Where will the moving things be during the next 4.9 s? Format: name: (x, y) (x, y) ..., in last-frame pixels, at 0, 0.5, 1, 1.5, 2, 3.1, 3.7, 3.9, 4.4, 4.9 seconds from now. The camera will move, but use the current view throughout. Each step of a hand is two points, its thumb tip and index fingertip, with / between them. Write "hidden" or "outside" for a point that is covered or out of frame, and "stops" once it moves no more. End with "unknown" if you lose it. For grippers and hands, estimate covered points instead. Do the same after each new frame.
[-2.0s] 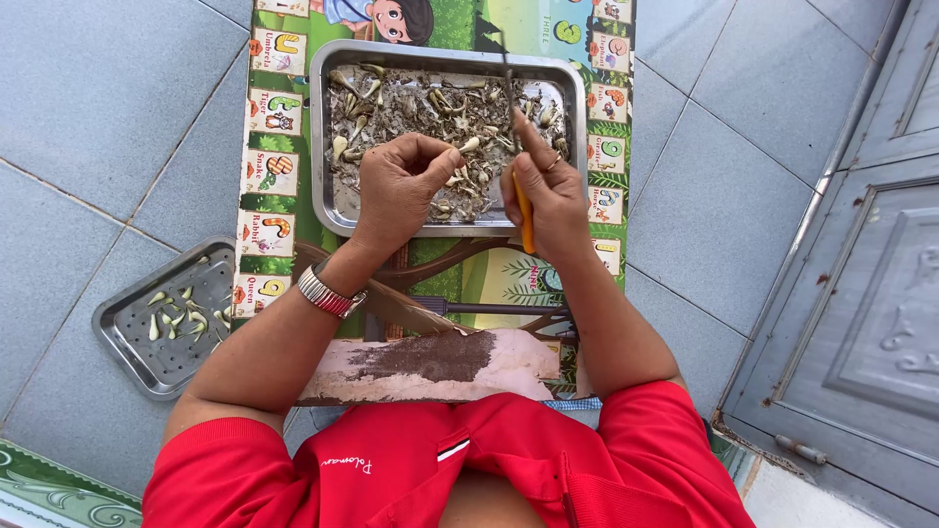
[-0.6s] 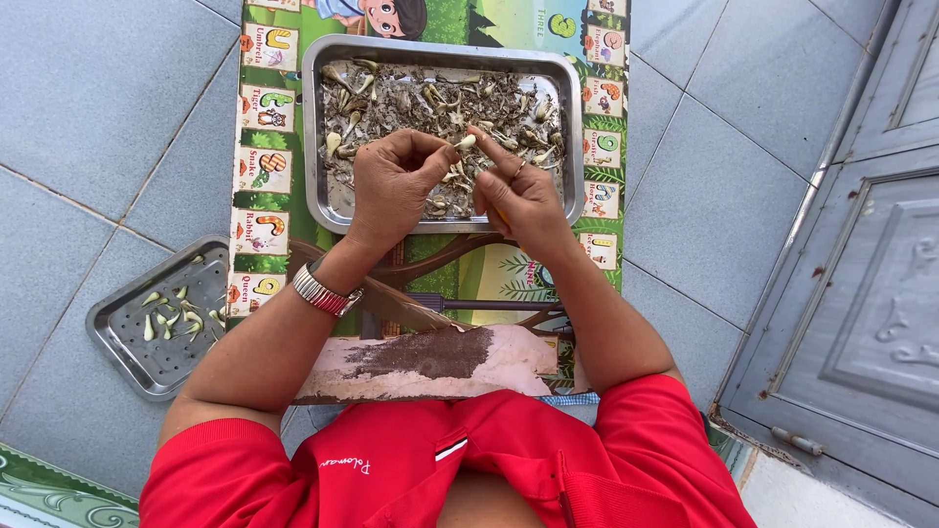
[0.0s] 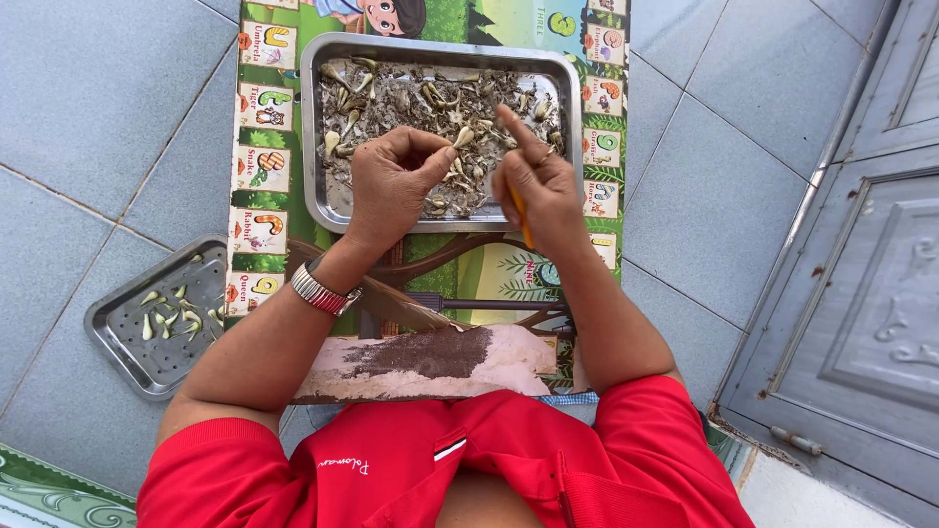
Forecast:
knife with orange handle: (508, 173) (476, 179) (480, 170) (489, 161) (483, 163) (480, 154) stops
right hand: (515, 153)/(503, 108) (475, 178)/(474, 123) (486, 170)/(478, 127) (499, 163)/(490, 127) (492, 164)/(481, 130) (489, 166)/(478, 131) (489, 166)/(479, 131) (490, 165)/(477, 131) (484, 171)/(481, 122) (487, 174)/(477, 134)

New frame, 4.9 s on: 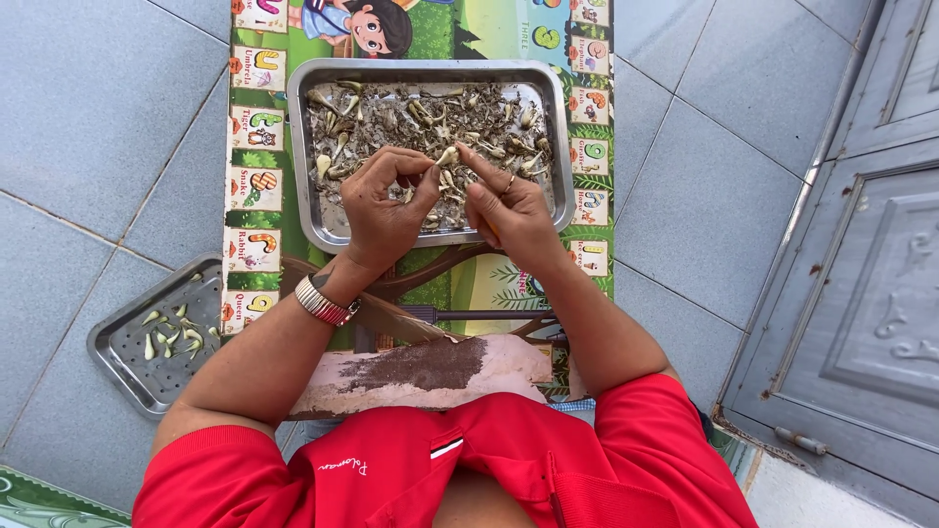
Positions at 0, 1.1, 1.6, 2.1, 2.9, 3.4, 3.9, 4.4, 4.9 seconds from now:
knife with orange handle: (464, 173) (461, 179) (470, 174) (494, 155) (482, 168) (490, 158) (461, 190) (475, 172) (469, 169)
right hand: (473, 189)/(462, 151) (472, 189)/(463, 143) (475, 183)/(464, 147) (508, 163)/(497, 130) (491, 172)/(474, 142) (501, 169)/(488, 131) (471, 191)/(459, 149) (491, 176)/(470, 145) (483, 177)/(465, 150)

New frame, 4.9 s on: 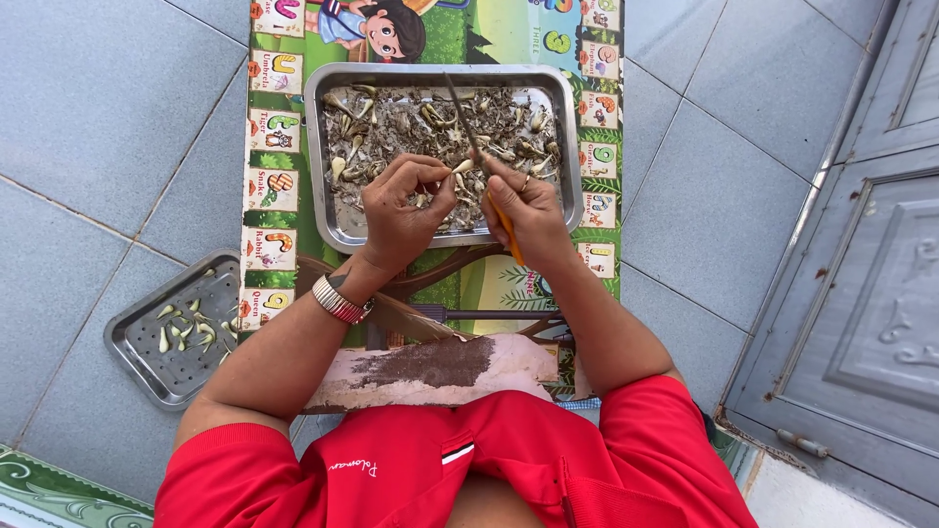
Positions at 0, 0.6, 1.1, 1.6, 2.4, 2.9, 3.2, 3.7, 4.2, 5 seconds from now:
knife with orange handle: (481, 172) (502, 164) (478, 175) (487, 169) (492, 165) (486, 167) (534, 144) (489, 167) (479, 176) (479, 172)
right hand: (495, 179)/(478, 152) (518, 167)/(501, 134) (495, 184)/(479, 156) (502, 176)/(485, 151) (508, 173)/(491, 148) (500, 177)/(487, 154) (543, 154)/(534, 133) (505, 176)/(489, 154) (489, 188)/(478, 155) (490, 183)/(480, 155)

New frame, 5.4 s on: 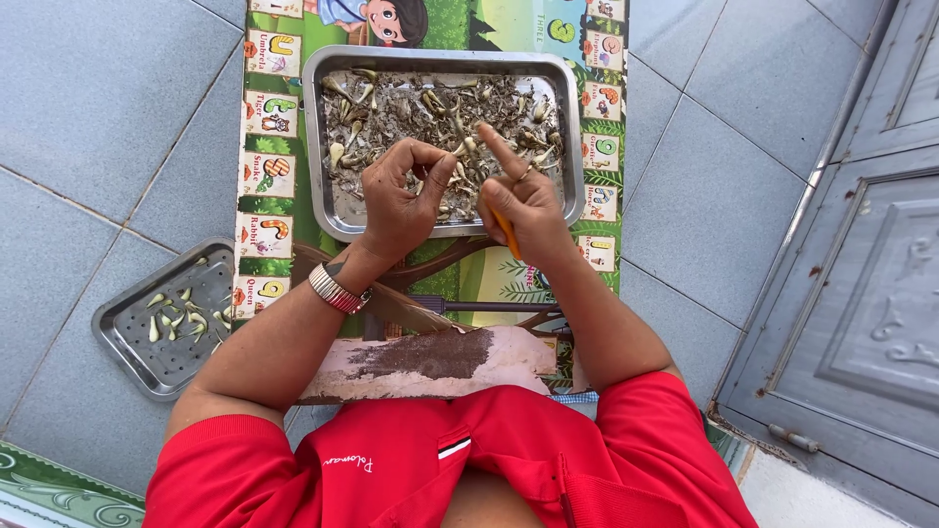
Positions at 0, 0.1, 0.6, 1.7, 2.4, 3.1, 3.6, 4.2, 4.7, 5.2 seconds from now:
knife with orange handle: (483, 180) (472, 177) (469, 178) (506, 147) (477, 179) (498, 165) (472, 181) (488, 168) (496, 155) (480, 164)
right hand: (491, 180)/(486, 130) (479, 187)/(473, 137) (475, 187)/(470, 138) (516, 159)/(506, 123) (482, 181)/(472, 139) (508, 166)/(495, 127) (475, 188)/(470, 138) (498, 172)/(482, 143) (509, 165)/(490, 136) (492, 176)/(481, 132)

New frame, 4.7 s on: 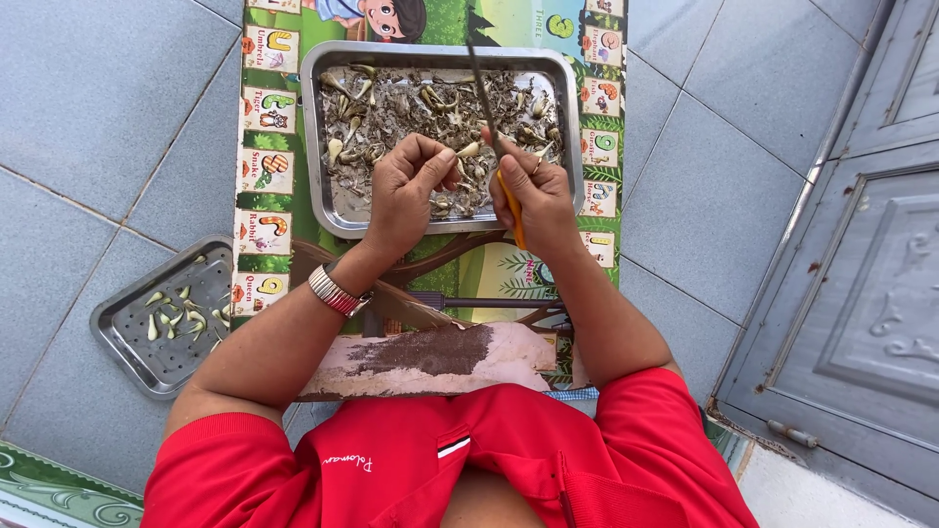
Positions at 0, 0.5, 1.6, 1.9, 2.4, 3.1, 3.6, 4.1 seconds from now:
knife with orange handle: (496, 150) (480, 159) (487, 168) (469, 177) (471, 176) (511, 142) (489, 177) (500, 148)
right hand: (509, 160)/(491, 131) (493, 171)/(481, 127) (496, 168)/(482, 135) (474, 183)/(467, 139) (476, 182)/(475, 131) (518, 154)/(504, 120) (496, 172)/(486, 127) (511, 157)/(496, 123)

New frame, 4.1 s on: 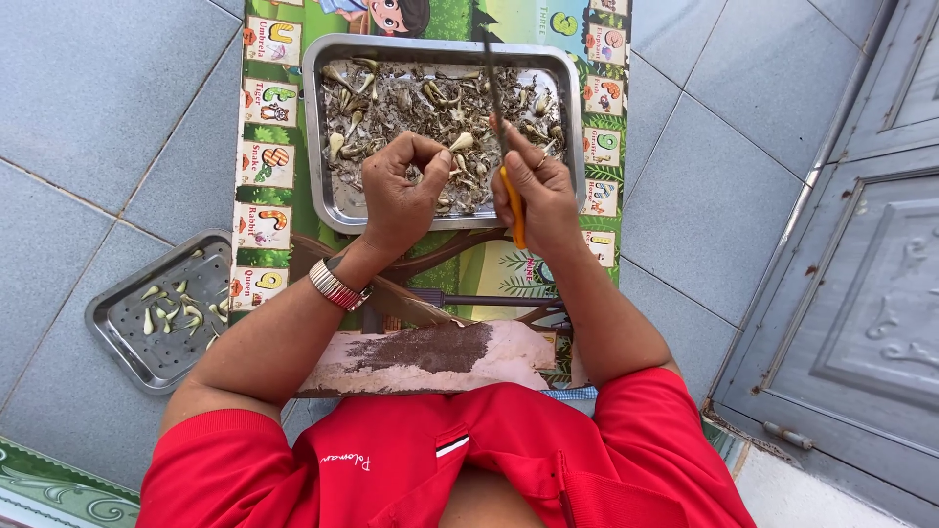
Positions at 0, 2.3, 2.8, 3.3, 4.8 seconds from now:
knife with orange handle: (502, 145) (501, 136) (499, 142) (503, 137) (477, 167)
left hand: (440, 151)/(446, 162) (531, 502)/outside unknown
right hand: (513, 154)/(498, 120) (509, 142)/(492, 113) (506, 145)/(487, 118) (510, 143)/(487, 119) (486, 161)/(473, 128)

